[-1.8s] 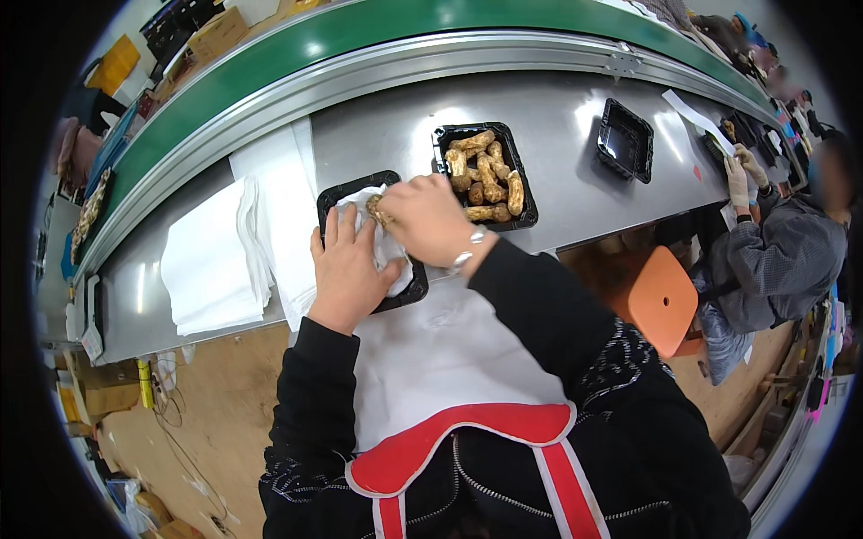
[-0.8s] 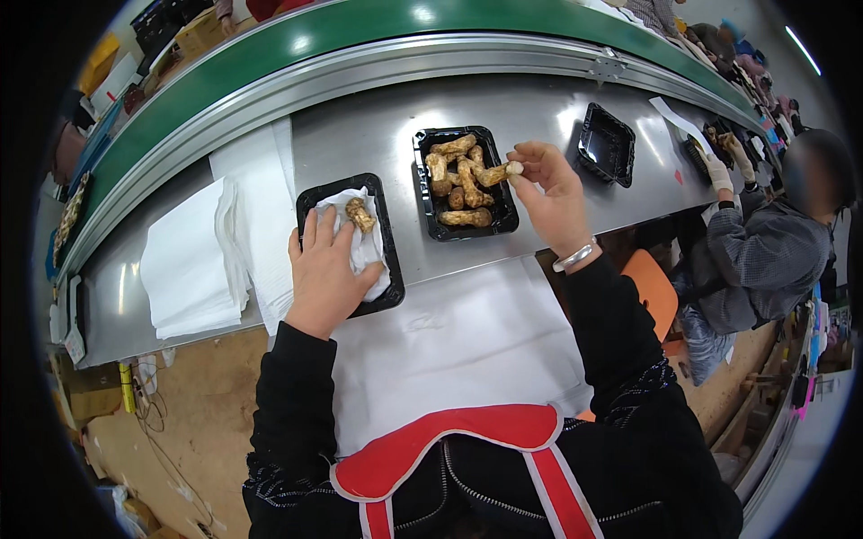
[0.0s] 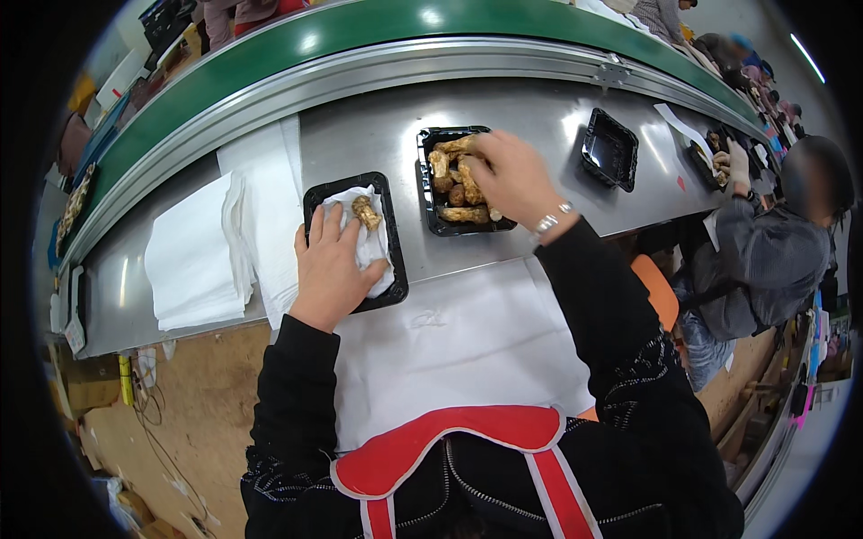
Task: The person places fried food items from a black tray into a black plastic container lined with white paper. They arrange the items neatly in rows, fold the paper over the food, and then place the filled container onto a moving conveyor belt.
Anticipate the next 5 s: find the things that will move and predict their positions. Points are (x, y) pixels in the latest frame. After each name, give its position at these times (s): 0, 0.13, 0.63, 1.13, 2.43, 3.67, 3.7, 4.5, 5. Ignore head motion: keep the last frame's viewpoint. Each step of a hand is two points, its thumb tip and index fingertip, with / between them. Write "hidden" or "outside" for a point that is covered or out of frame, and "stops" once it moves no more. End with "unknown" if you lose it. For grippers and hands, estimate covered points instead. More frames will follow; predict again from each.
thick-stemmed brown mushroom: (494, 212) (494, 212) (494, 212) (494, 212) (494, 212) (494, 212) (494, 212) (495, 195) (504, 179)
large-capped brown mushroom: (440, 170) (437, 160) (465, 159) (488, 153) (450, 185) stops
slender brown mushroom: (480, 161) (480, 161) (480, 161) (480, 161) (480, 161) (491, 145) (490, 145) (481, 170) (481, 170)
right hand: (467, 163)/(474, 155) (439, 158)/(445, 151) (488, 141)/(480, 141) (509, 163)/(508, 155) (459, 196)/(464, 184) (505, 155)/(502, 150) (502, 155)/(501, 151) (501, 212)/(509, 202) (527, 188)/(525, 185)

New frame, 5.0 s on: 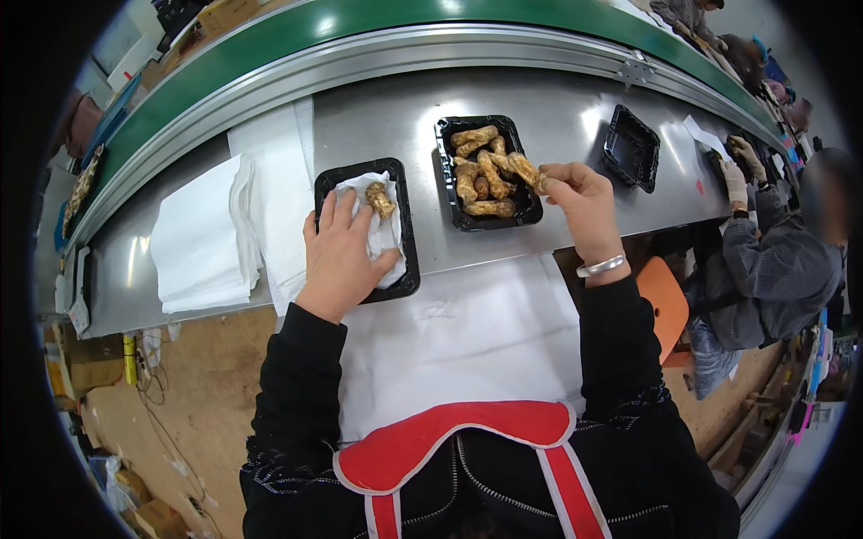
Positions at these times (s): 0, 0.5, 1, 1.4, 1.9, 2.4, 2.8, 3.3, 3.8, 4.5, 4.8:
thick-stemmed brown mushroom: (526, 171) (430, 201) (418, 215) (441, 199) (504, 170) (493, 166) (493, 166) (493, 166) (493, 166) (493, 166) (510, 171)
large-capped brown mushroom: (467, 182) (467, 182) (467, 182) (467, 182) (467, 182) (475, 179) (477, 189) (529, 152) (492, 164) (475, 194) (475, 194)
right hand: (546, 181)/(543, 178) (458, 214)/(457, 197) (458, 225)/(449, 201) (478, 216)/(475, 202) (514, 200)/(512, 185) (505, 179)/(505, 172) (500, 187)/(502, 179) (546, 164)/(545, 150) (511, 179)/(512, 165) (530, 172)/(530, 152) (523, 174)/(523, 156)

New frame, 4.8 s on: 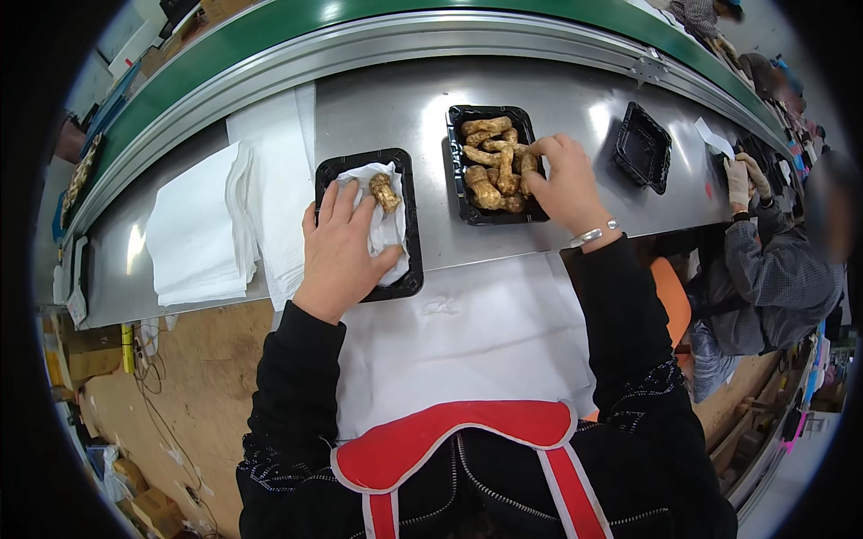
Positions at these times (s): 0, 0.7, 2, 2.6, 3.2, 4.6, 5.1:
thick-stemmed brown mushroom: (529, 170) (548, 158) (374, 213) (390, 222) stops
long brown mushroom: (487, 125) (487, 125) (487, 125) (493, 129) (505, 113) (514, 121) (504, 123)
left hand: (389, 248)/(368, 200) (389, 248)/(368, 201) (383, 253)/(369, 211) (400, 251)/(389, 208) (383, 254)/(375, 212) stops
right hand: (534, 169)/(534, 151) (574, 156)/(563, 139) (391, 247)/(382, 235) (513, 137)/(508, 118) (518, 112)/(524, 111) (526, 113)/(526, 105) (516, 127)/(518, 122)

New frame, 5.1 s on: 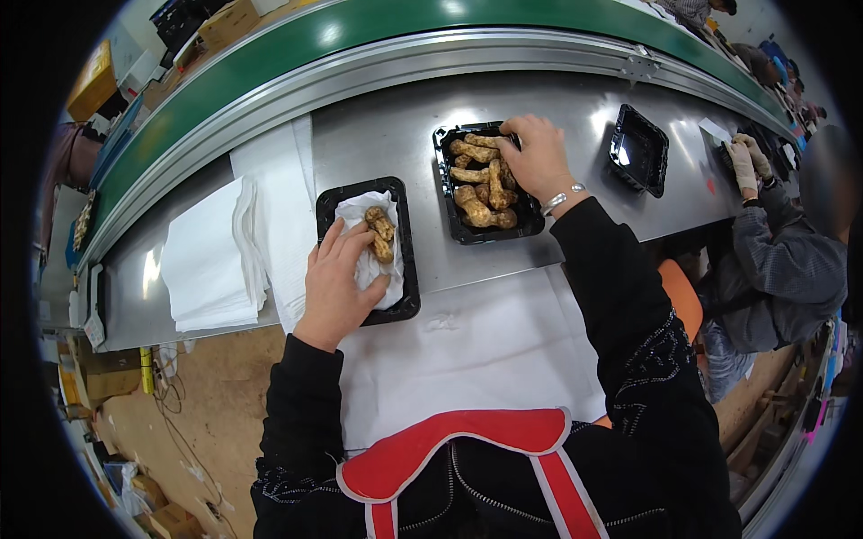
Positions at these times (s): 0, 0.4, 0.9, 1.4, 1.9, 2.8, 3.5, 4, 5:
long round-capped mushroom: (496, 185) (494, 181) (519, 192) hidden hidden (513, 196) stops
right hand: (499, 141)/(502, 135) (489, 177)/(495, 163) (518, 163)/(510, 158) (497, 180)/(491, 168) (496, 166)/(494, 162) (533, 197)/(511, 188) (510, 179)/(503, 167) (497, 186)/(497, 174) (396, 277)/(392, 268)

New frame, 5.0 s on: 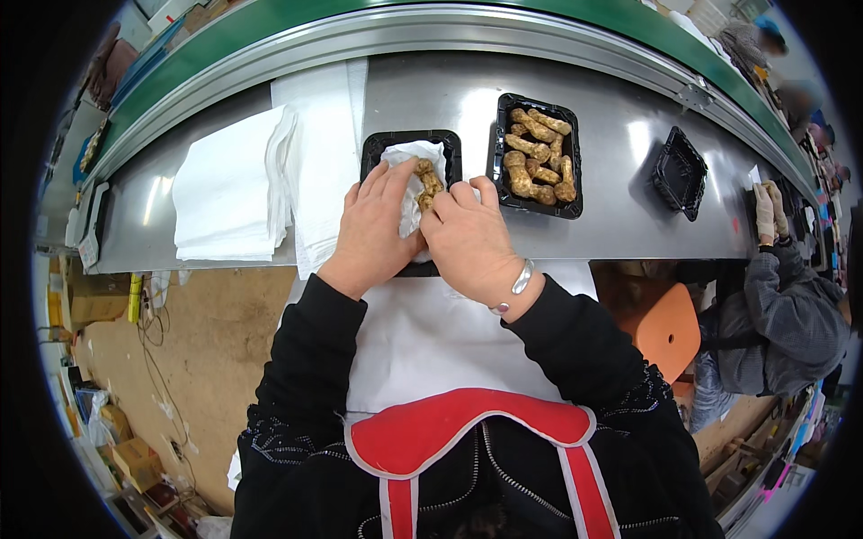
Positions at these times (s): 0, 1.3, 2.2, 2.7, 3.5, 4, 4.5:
thick-stemmed brown mushroom: (426, 202) (459, 203) stops
long round-capped mushroom: (566, 179) (566, 179) (538, 158) (549, 164) stops
long white paper strip: hidden hidden hidden hidden hidden (305, 175) (327, 164)
left hand: (419, 228)/(411, 162) (405, 225)/(412, 196) unknown
right hand: (434, 236)/(432, 226) (581, 180)/(574, 159) (541, 149)/(545, 145) (564, 188)/(569, 165) (440, 225)/(429, 202) (425, 226)/(416, 200) (439, 219)/(432, 196)

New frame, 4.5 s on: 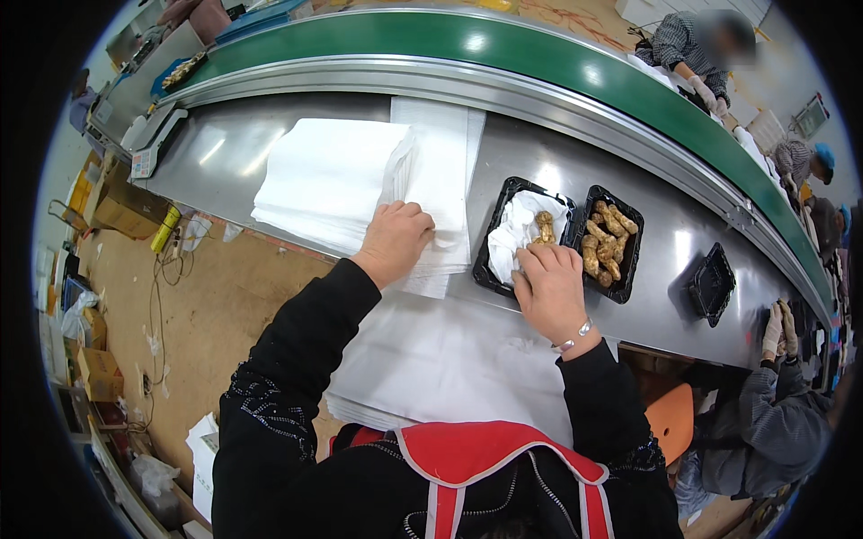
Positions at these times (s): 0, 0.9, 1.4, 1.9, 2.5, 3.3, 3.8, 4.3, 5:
long white paper strip: (434, 195) (551, 70) (565, 178) (571, 177) (566, 183) (559, 190) (564, 194) (554, 208) (539, 216)
black plastic tray of mushrooms: (608, 243) (608, 243) (622, 252) stops
left hand: (426, 229)/(426, 226) (554, 34)/(558, 25) (503, 200)/(511, 194) (508, 233)/(518, 197) (501, 226)/(509, 206) (503, 246)/(509, 227) (491, 258)/(503, 241) (482, 272)/(503, 268) (487, 314)/(507, 295)
right hand: (519, 276)/(520, 255) (593, 294)/(600, 274) (620, 304)/(624, 289) (547, 238)/(552, 211) (562, 243)/(566, 211) (551, 267)/(547, 244) (549, 268)/(546, 251) (549, 296)/(544, 287) (529, 324)/(528, 311)

